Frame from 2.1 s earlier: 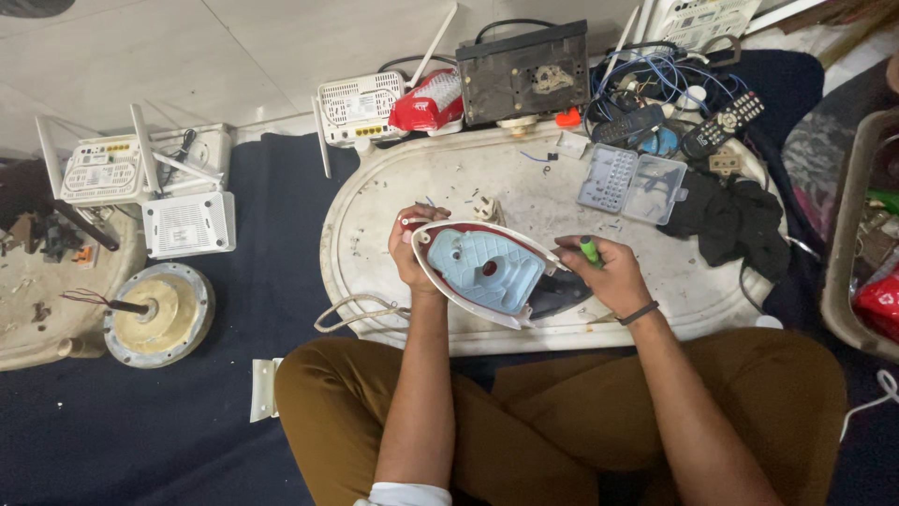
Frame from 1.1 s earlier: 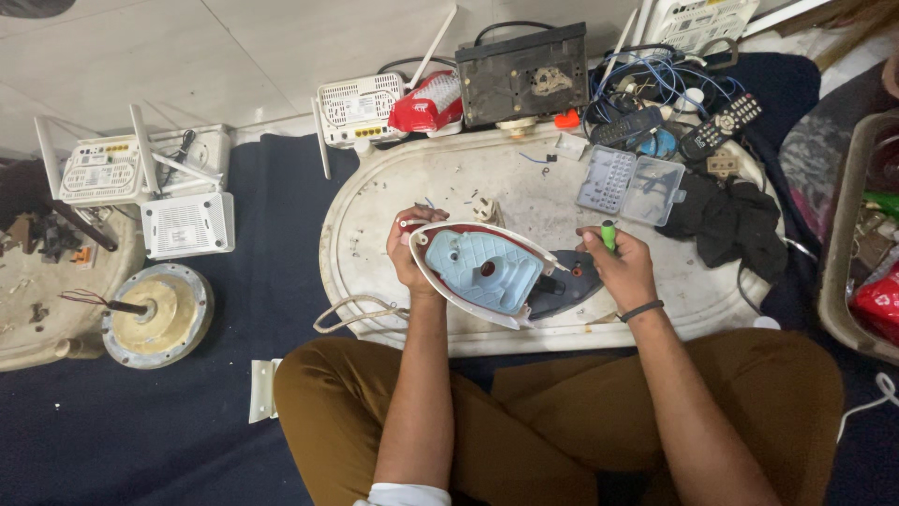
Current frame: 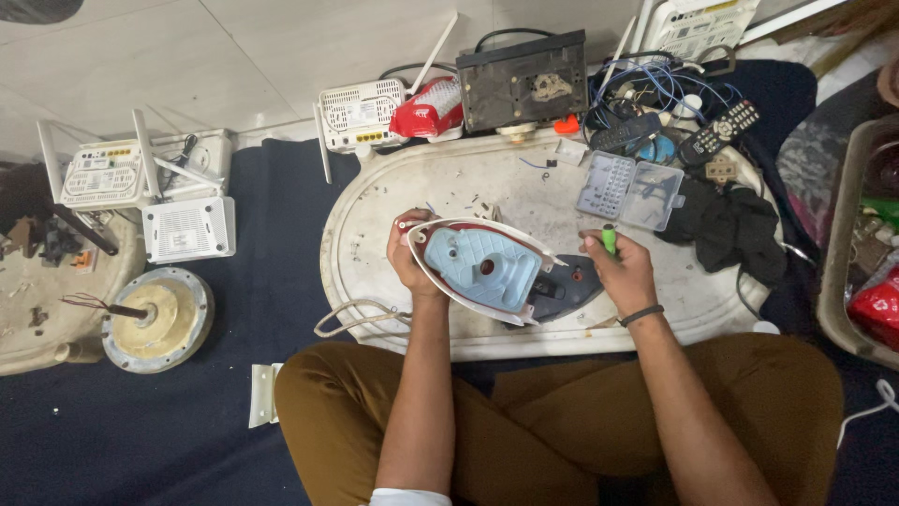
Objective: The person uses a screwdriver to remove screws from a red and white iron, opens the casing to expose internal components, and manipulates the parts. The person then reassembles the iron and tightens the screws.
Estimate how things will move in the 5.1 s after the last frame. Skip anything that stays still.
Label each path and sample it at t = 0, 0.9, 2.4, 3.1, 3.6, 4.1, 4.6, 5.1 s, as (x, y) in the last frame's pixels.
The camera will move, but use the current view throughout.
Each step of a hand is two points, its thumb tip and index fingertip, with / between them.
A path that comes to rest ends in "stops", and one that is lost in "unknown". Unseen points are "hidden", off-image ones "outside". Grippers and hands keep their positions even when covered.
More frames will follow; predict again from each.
red and white iron casing: (480, 268) (470, 246) (454, 226) stops
green-handled screwdriver: (608, 240) (591, 249) (589, 254) (586, 297) (612, 254) (603, 252) stops
dark grey iron soleplate: (556, 290) (556, 290) (539, 268) stops
left hand: (405, 233)/(426, 218) (390, 220)/(409, 206) (373, 223)/(393, 204) (380, 222)/(395, 205) stops
right hand: (589, 241)/(583, 236) (577, 255)/(571, 245) (570, 286)/(588, 245) (580, 320)/(586, 310) (591, 264)/(604, 257) (589, 259)/(594, 248) stops

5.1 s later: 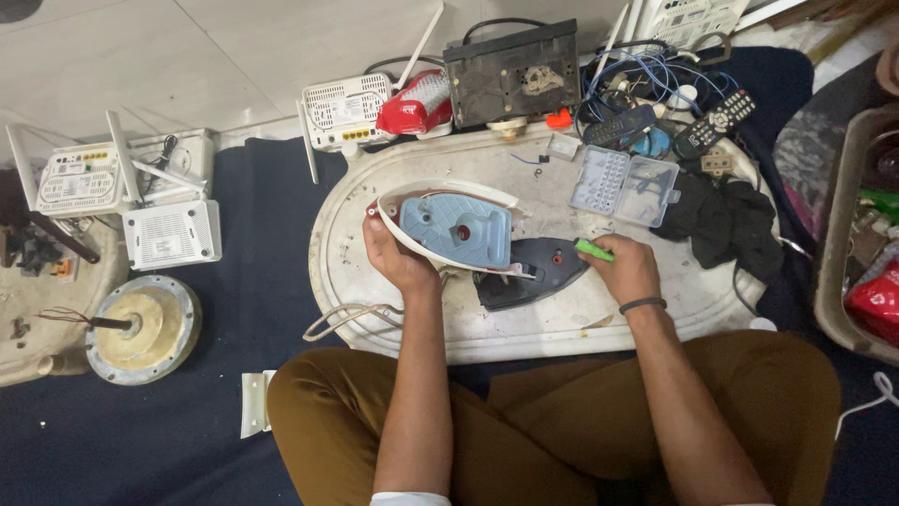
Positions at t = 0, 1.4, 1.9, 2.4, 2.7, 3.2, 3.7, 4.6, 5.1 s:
red and white iron casing: (449, 229) (452, 230) (469, 228) (525, 221) (528, 214) (529, 218) (531, 219) stops
green-handled screwdriver: (596, 250) (599, 249) (635, 232) (642, 245) (650, 254) (626, 259) (612, 267) (608, 261) (611, 259)
left hand: (372, 223)/(389, 205) (377, 223)/(387, 201) (432, 220)/(421, 199) (530, 246)/(504, 216) (559, 253)/(546, 225) (574, 261)/(573, 230) (571, 253)/(556, 231) (575, 257)/(571, 230) (573, 260)/(568, 227)
right hand: (582, 256)/(591, 246) (584, 255)/(596, 247) (601, 235)/(603, 227) (604, 246)/(609, 238) (604, 249)/(616, 242) (589, 246)/(596, 238) (583, 248)/(591, 244) (588, 246)/(597, 247) (585, 244)/(595, 240)

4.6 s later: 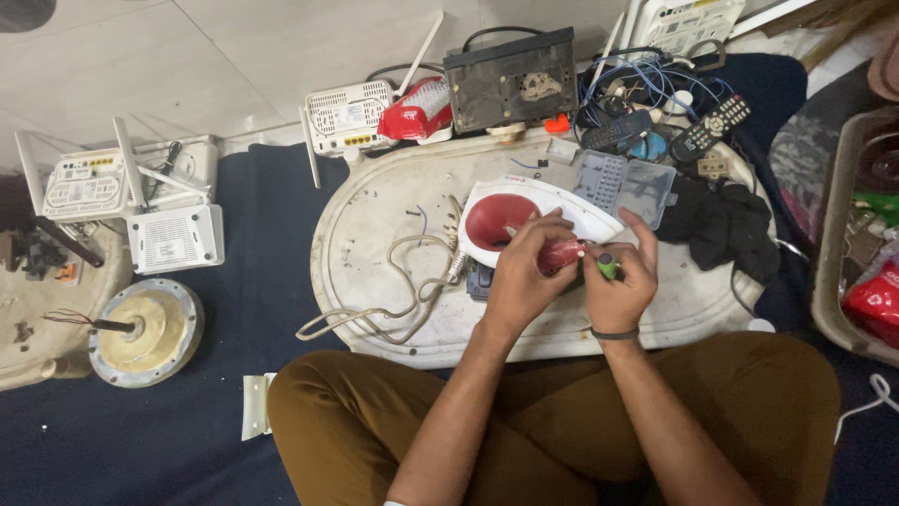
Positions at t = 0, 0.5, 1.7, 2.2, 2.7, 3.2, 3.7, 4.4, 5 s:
red and white iron casing: (535, 225) (537, 225) (551, 214) (562, 211) (561, 213) (560, 218) (567, 204) (565, 226) (559, 230)
green-handled screwdriver: (607, 267) (610, 265) (623, 255) (645, 250) (663, 246) (666, 253) (689, 155) (669, 234) (668, 248)
left hand: (574, 263)/(569, 237) (572, 266)/(566, 234) (485, 250)/(469, 209) (484, 246)/(471, 209) (483, 236)/(467, 208) (494, 263)/(467, 217) (490, 248)/(477, 233) (486, 246)/(474, 228) (473, 233)/(470, 227)
right hand: (586, 252)/(595, 253) (584, 251)/(594, 246) (610, 235)/(629, 227) (631, 229)/(646, 223) (649, 223)/(658, 221) (636, 216)/(646, 211) (643, 138)/(646, 135) (655, 210)/(647, 211) (661, 219)/(648, 221)

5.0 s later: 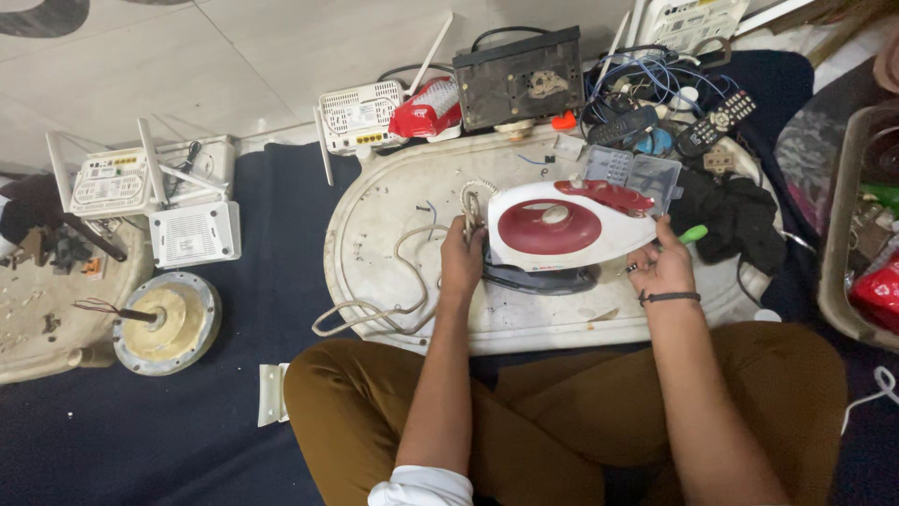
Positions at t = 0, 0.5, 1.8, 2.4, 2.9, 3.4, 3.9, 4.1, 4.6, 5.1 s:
red and white iron casing: (566, 225) (546, 224) (534, 248) (527, 240) stops
green-handled screwdriver: (674, 243) (653, 244) (623, 257) (607, 250) (618, 247) (621, 242) (621, 251) (621, 254) (629, 238) (631, 237)
left hand: (481, 227)/(478, 221) (465, 228)/(467, 220) (582, 281)/(575, 242) (567, 281)/(539, 251) (563, 283)/(536, 250) (588, 260)/(583, 229) (593, 253)/(575, 236) (597, 252)/(579, 232) (593, 244)/(579, 230) (586, 253)/(583, 230)
right hand: (668, 214)/(655, 217) (645, 220)/(631, 221) (612, 266)/(611, 259) (597, 258)/(598, 253) (602, 248)/(606, 246) (603, 242)/(604, 243) (605, 252)/(604, 260) (605, 253)/(601, 259) (611, 237)/(608, 243) (610, 234)/(609, 237)

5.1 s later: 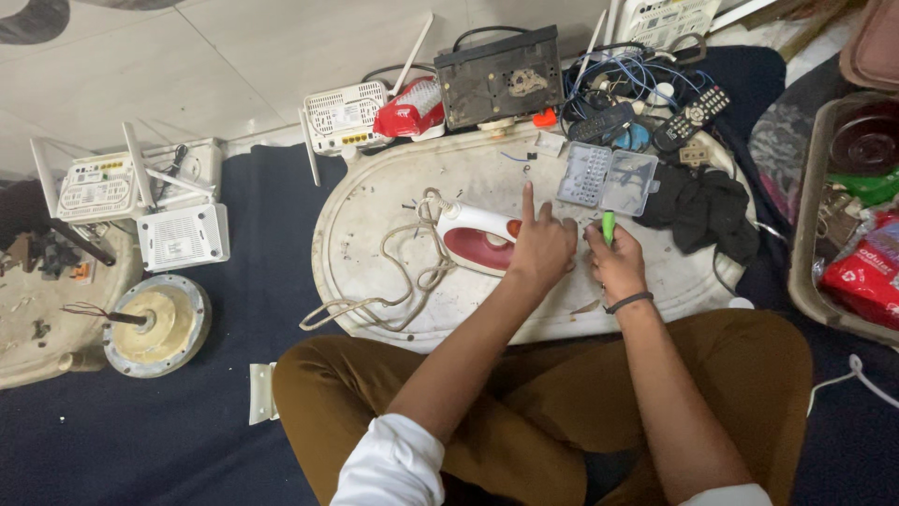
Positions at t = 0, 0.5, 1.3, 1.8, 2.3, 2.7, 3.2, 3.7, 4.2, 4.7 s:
green-handled screwdriver: (608, 233) (594, 238) (628, 229) (620, 232) (617, 235) (624, 230) (645, 229) (622, 234) (599, 235) (592, 239)
left hand: (566, 250)/(563, 227) (558, 248)/(563, 237) (556, 246)/(558, 238) (555, 244)/(558, 237) (554, 247)/(557, 240) (558, 251)/(557, 230) (569, 246)/(554, 230) (571, 235)/(553, 228) (567, 230)/(554, 224) (567, 225)/(555, 223)
right hand: (589, 231)/(588, 234) (575, 236)/(570, 238) (640, 214)/(617, 226) (629, 215)/(613, 226) (614, 218)/(605, 228) (630, 211)/(617, 223) (653, 207)/(637, 222) (604, 222)/(605, 231) (579, 233)/(586, 234) (573, 241)/(581, 235)

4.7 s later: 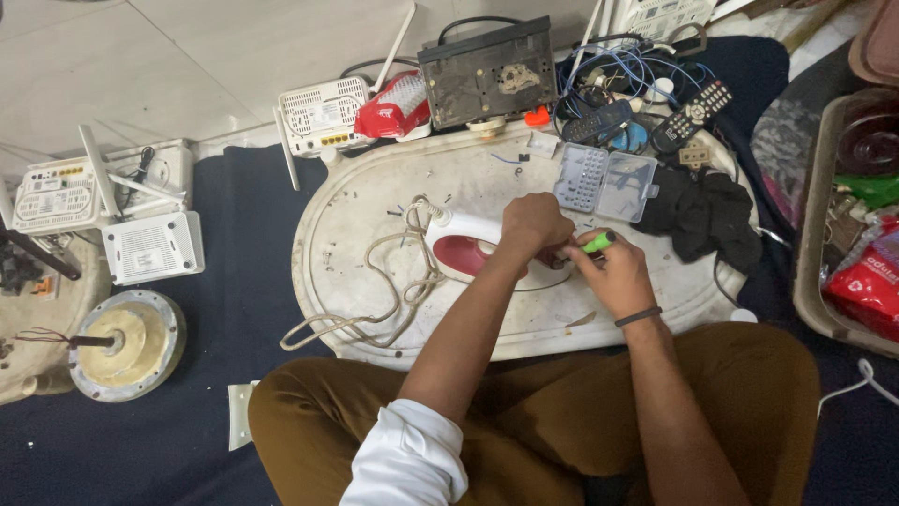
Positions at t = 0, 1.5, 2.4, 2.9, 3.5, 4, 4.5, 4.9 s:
green-handled screwdriver: (590, 247) (565, 248) (572, 248) stops
right hand: (569, 250)/(578, 243) (555, 261)/(571, 253) (575, 254)/(570, 230) (562, 250)/(584, 235) (563, 254)/(572, 238) (557, 255)/(570, 220) (559, 253)/(577, 240) (554, 255)/(570, 228)

